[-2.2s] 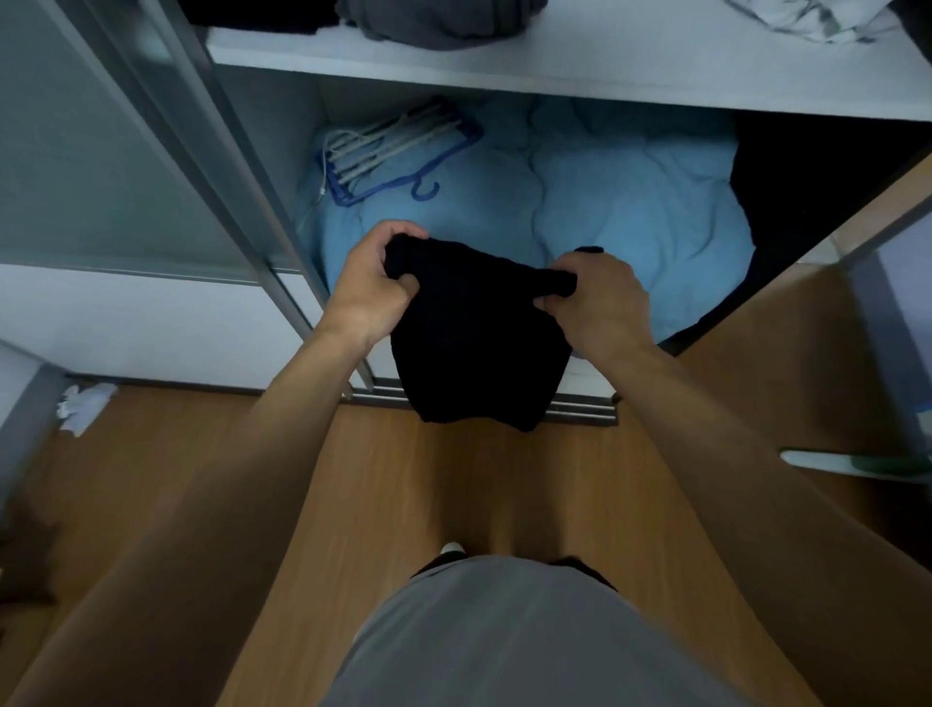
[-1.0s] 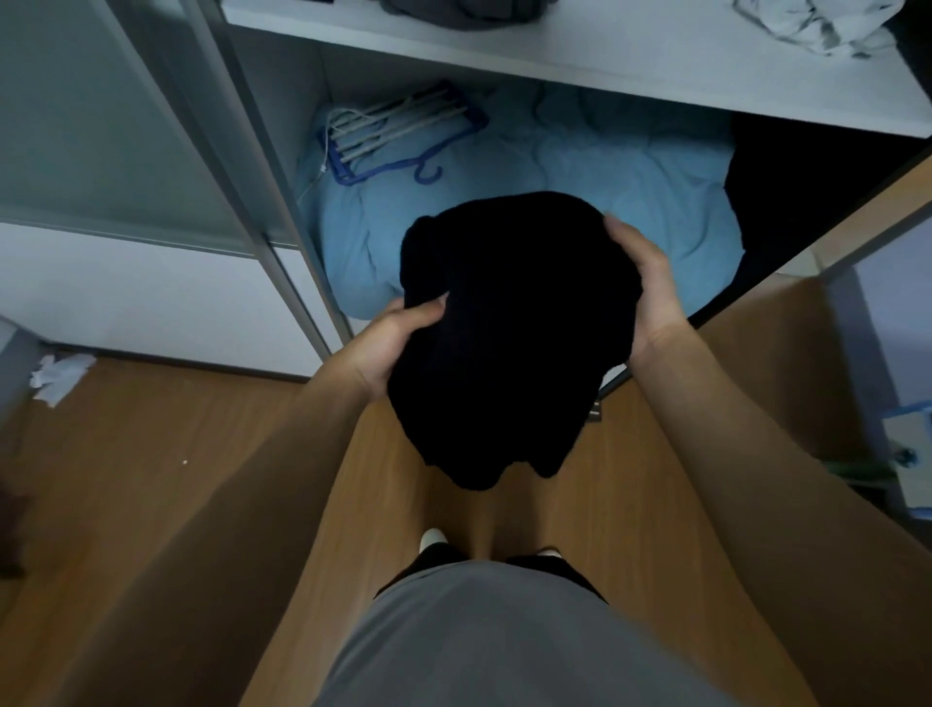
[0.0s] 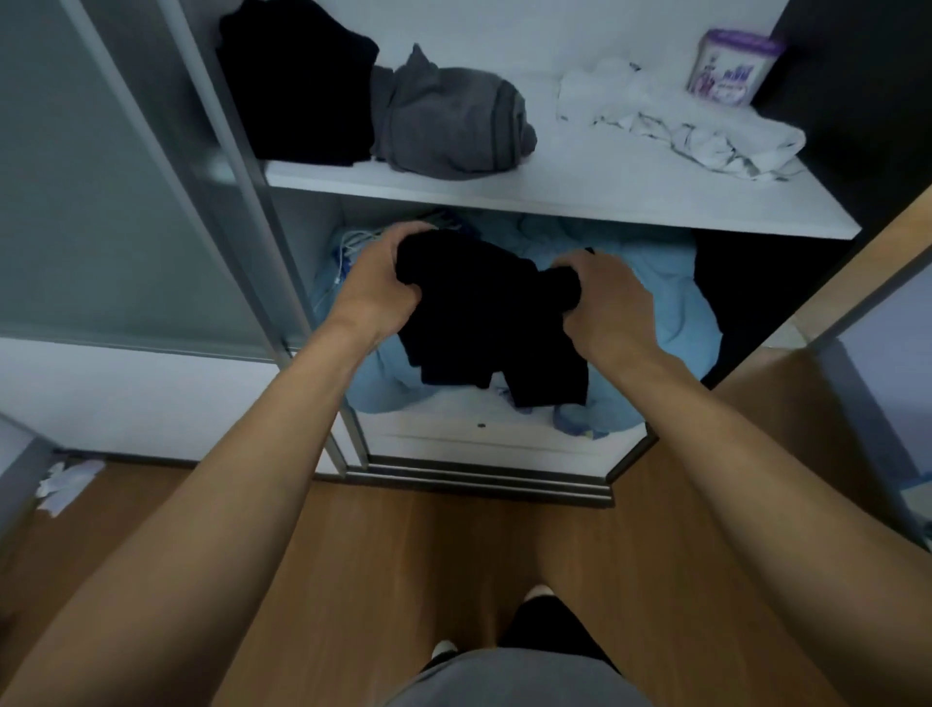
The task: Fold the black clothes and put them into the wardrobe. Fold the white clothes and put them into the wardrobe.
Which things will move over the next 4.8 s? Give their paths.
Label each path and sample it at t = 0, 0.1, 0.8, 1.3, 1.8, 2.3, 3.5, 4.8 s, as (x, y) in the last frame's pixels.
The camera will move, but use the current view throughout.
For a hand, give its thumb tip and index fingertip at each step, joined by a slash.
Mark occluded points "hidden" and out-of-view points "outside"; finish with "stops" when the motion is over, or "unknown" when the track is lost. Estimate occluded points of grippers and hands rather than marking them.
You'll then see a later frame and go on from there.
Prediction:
black garment: (492, 309) (489, 261) (441, 47) (456, 112) (425, 111) stops
white T-shirt with black lettering: (681, 124) (681, 124) (681, 124) (681, 124) (681, 124) (657, 106) (671, 385) (540, 430)
left hand: (411, 292)/(434, 233) (403, 249)/(427, 195) (388, 29)/(399, 30) (425, 75)/(428, 52) (551, 75)/(561, 65) (563, 100)/(565, 109) (701, 323)/(680, 341) (569, 363)/(555, 342)
right hand: (572, 293)/(558, 262) (583, 257)/(569, 225) (515, 102)/(506, 83) (493, 74)/(487, 71) (618, 95)/(639, 77) (672, 104)/(671, 100) (709, 328)/(700, 321) (602, 349)/(615, 365)

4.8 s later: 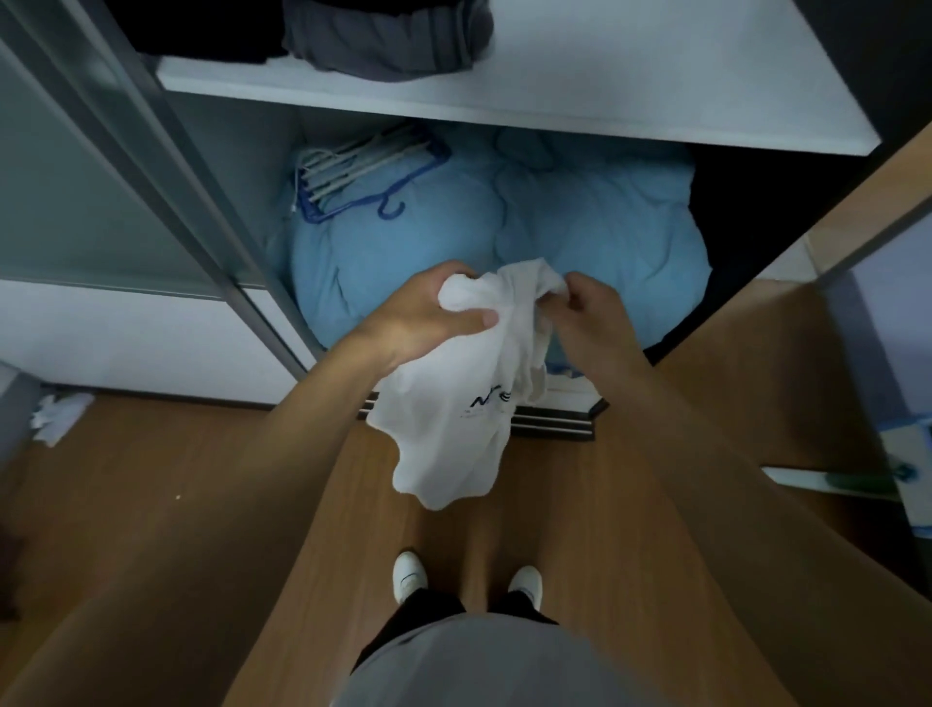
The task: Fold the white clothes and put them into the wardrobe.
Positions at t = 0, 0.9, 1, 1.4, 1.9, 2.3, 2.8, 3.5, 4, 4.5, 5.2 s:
white T-shirt with black lettering: (466, 386) (524, 410) (547, 422) (554, 424) (513, 412) (490, 430) (503, 443) (558, 450) (575, 452) (526, 462) (566, 452)
left hand: (498, 312)/(486, 287) (454, 330)/(433, 351) (463, 366)/(452, 372) (464, 326)/(475, 329) (401, 335)/(409, 335) (358, 350)/(368, 349) (448, 389)/(421, 404) (557, 382)/(551, 400) (545, 396)/(552, 408) (530, 386)/(530, 378) (533, 426)/(518, 385)
right hand: (543, 295)/(555, 315) (601, 344)/(582, 357) (589, 330)/(564, 332) (596, 366)/(616, 389) (567, 359)/(575, 385) (534, 407)/(562, 415) (597, 372)/(600, 386) (568, 385)/(564, 380) (598, 385)/(604, 361) (550, 400)/(560, 396) (558, 369)/(545, 361)

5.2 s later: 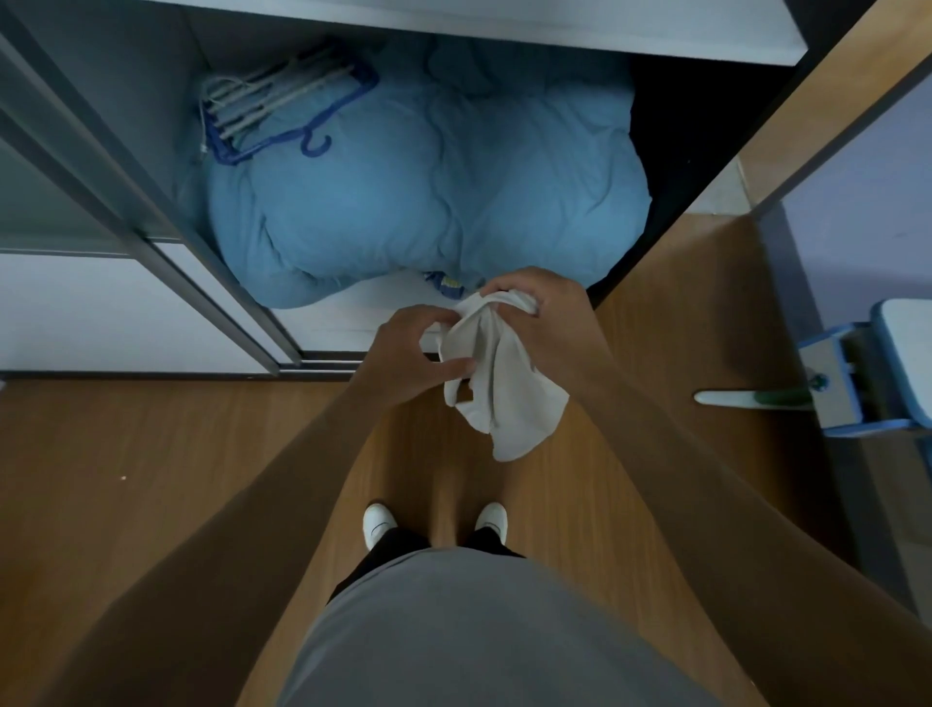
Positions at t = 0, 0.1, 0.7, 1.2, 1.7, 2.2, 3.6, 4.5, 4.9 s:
white T-shirt with black lettering: (504, 376) (502, 378) (449, 379) (472, 385) (497, 367) (455, 356) (427, 320) (459, 322) (476, 351)
left hand: (477, 361)/(461, 322) (473, 361)/(464, 324) (406, 302)/(435, 309) (404, 331)/(398, 347) (417, 364)/(419, 366) (348, 305)/(366, 294) (419, 310)/(418, 315) (415, 257)/(430, 273) (440, 306)/(447, 319)
right hand: (497, 298)/(484, 292) (494, 302)/(487, 298) (494, 355)/(483, 344) (484, 310)/(521, 334) (524, 303)/(517, 308) (545, 334)/(531, 340) (398, 235)/(398, 241) (515, 265)/(494, 277) (504, 279)/(502, 283)

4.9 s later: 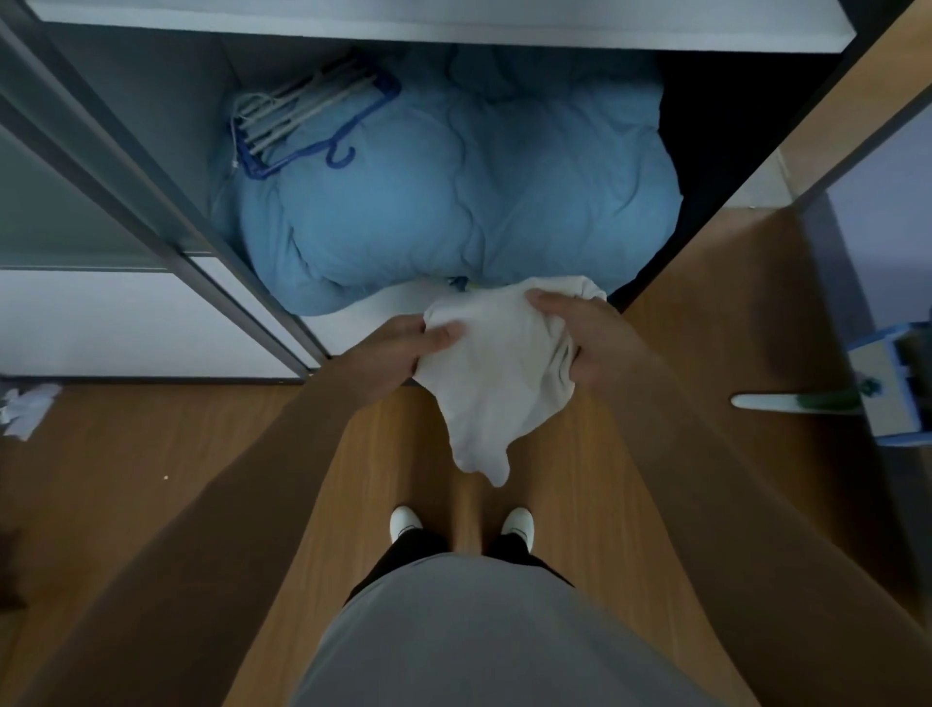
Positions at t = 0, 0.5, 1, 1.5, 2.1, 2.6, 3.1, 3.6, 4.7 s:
white T-shirt with black lettering: (498, 364) (478, 375) (474, 364) (434, 386) (460, 368) (485, 366) (424, 357) (375, 322) outside
left hand: (461, 319)/(468, 331) (442, 283)/(442, 306) (411, 293)/(421, 310) (417, 293)/(416, 309) (396, 297)/(374, 251) (423, 265)/(433, 284) (359, 306)/(380, 312) (306, 323)/(317, 256) outside
right hand: (526, 291)/(524, 294) (518, 309)/(517, 306) (546, 303)/(537, 309) (469, 383)/(476, 357) (468, 334)/(471, 339) (590, 240)/(519, 266) (467, 290)/(464, 290) (430, 282)/(482, 228) outside

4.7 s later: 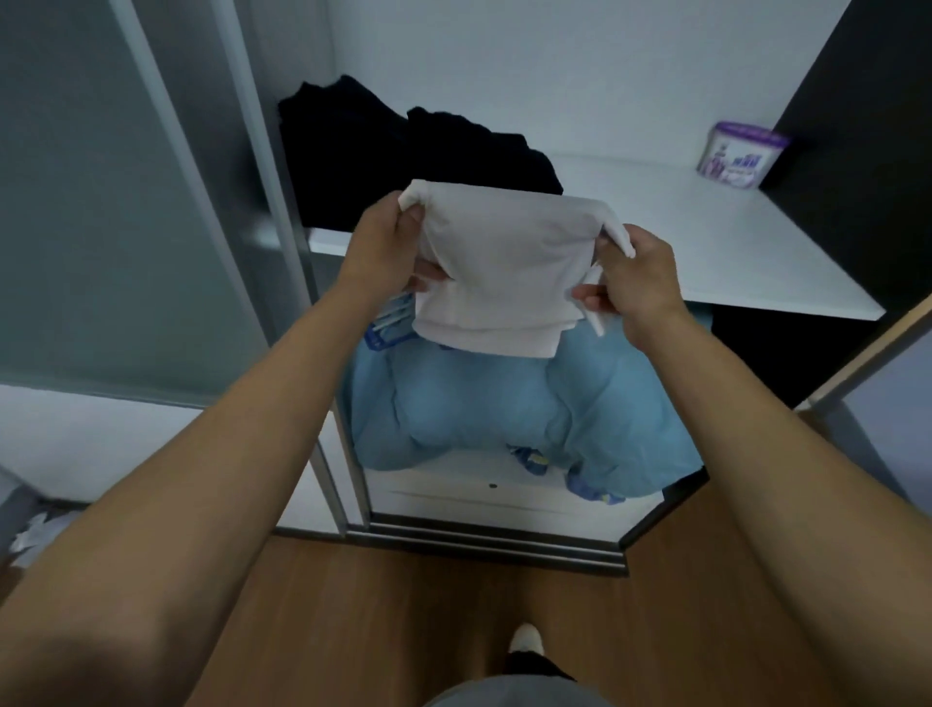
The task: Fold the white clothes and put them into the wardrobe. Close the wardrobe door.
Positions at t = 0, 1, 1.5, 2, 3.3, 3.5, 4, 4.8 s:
black garment: (481, 155) (481, 155) (481, 155) (481, 155) (470, 125) (470, 127) (519, 126) (490, 125)
white T-shirt with black lettering: (507, 265) (502, 133) (488, 149) (490, 134) (501, 88) (500, 89) (498, 80) (490, 84)
folded gray garment: (488, 241) (488, 241) (488, 241) (488, 241) (486, 179) (479, 181) (466, 150) (506, 160)
pile of folded black clothes: (342, 149) (342, 149) (342, 149) (342, 149) (385, 105) (386, 105) (393, 77) (393, 77)
sliding wardrobe door with frosted glass: (248, 226) (248, 226) (248, 226) (248, 226) (248, 226) (248, 226) (248, 226) (231, 99)
left hand: (416, 204)/(435, 215) (417, 126)/(428, 127) (471, 135)/(467, 123) (456, 136)/(449, 140) (415, 150)/(395, 101) (412, 153)/(395, 104) (396, 178)/(394, 153) (303, 232)/(294, 241)
right hand: (604, 241)/(590, 250) (550, 154)/(545, 166) (499, 148)/(498, 144) (524, 171)/(526, 173) (467, 167)/(480, 104) (466, 167)/(478, 105) (475, 153)/(468, 137) (257, 105)/(293, 115)

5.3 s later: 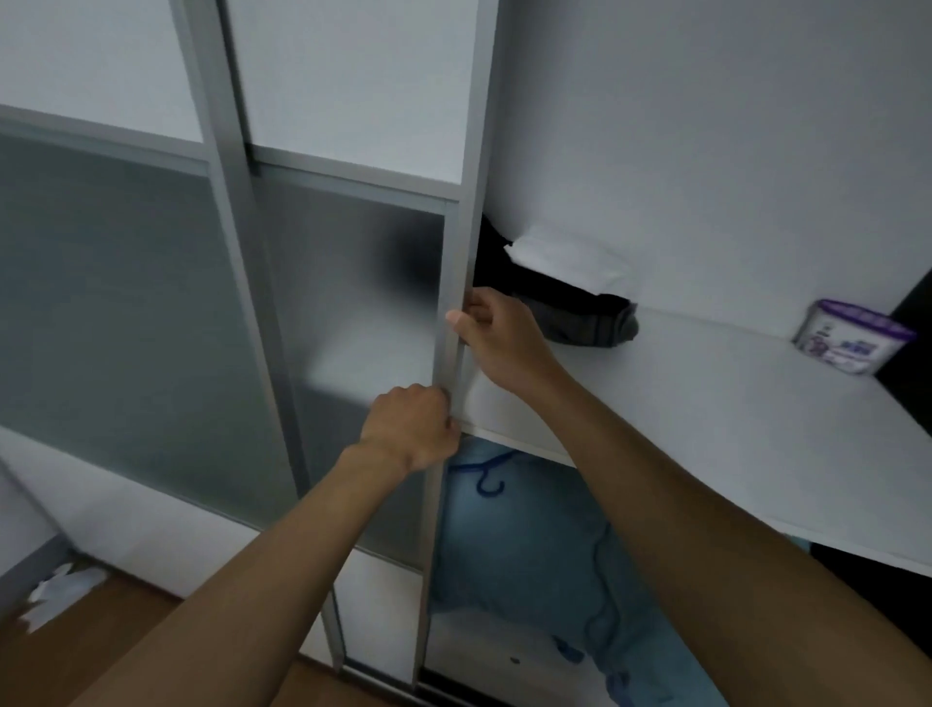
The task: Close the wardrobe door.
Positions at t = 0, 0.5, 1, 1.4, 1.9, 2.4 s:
sliding wardrobe door with frosted glass: (364, 321) (495, 366) (673, 404) (813, 446) (912, 485) outside
left hand: (451, 416)/(435, 420) (617, 433)/(647, 412) (793, 450)/(898, 363) (931, 500)/outside outside outside
right hand: (449, 312)/(453, 316) (695, 367)/(687, 375) outside outside outside outside

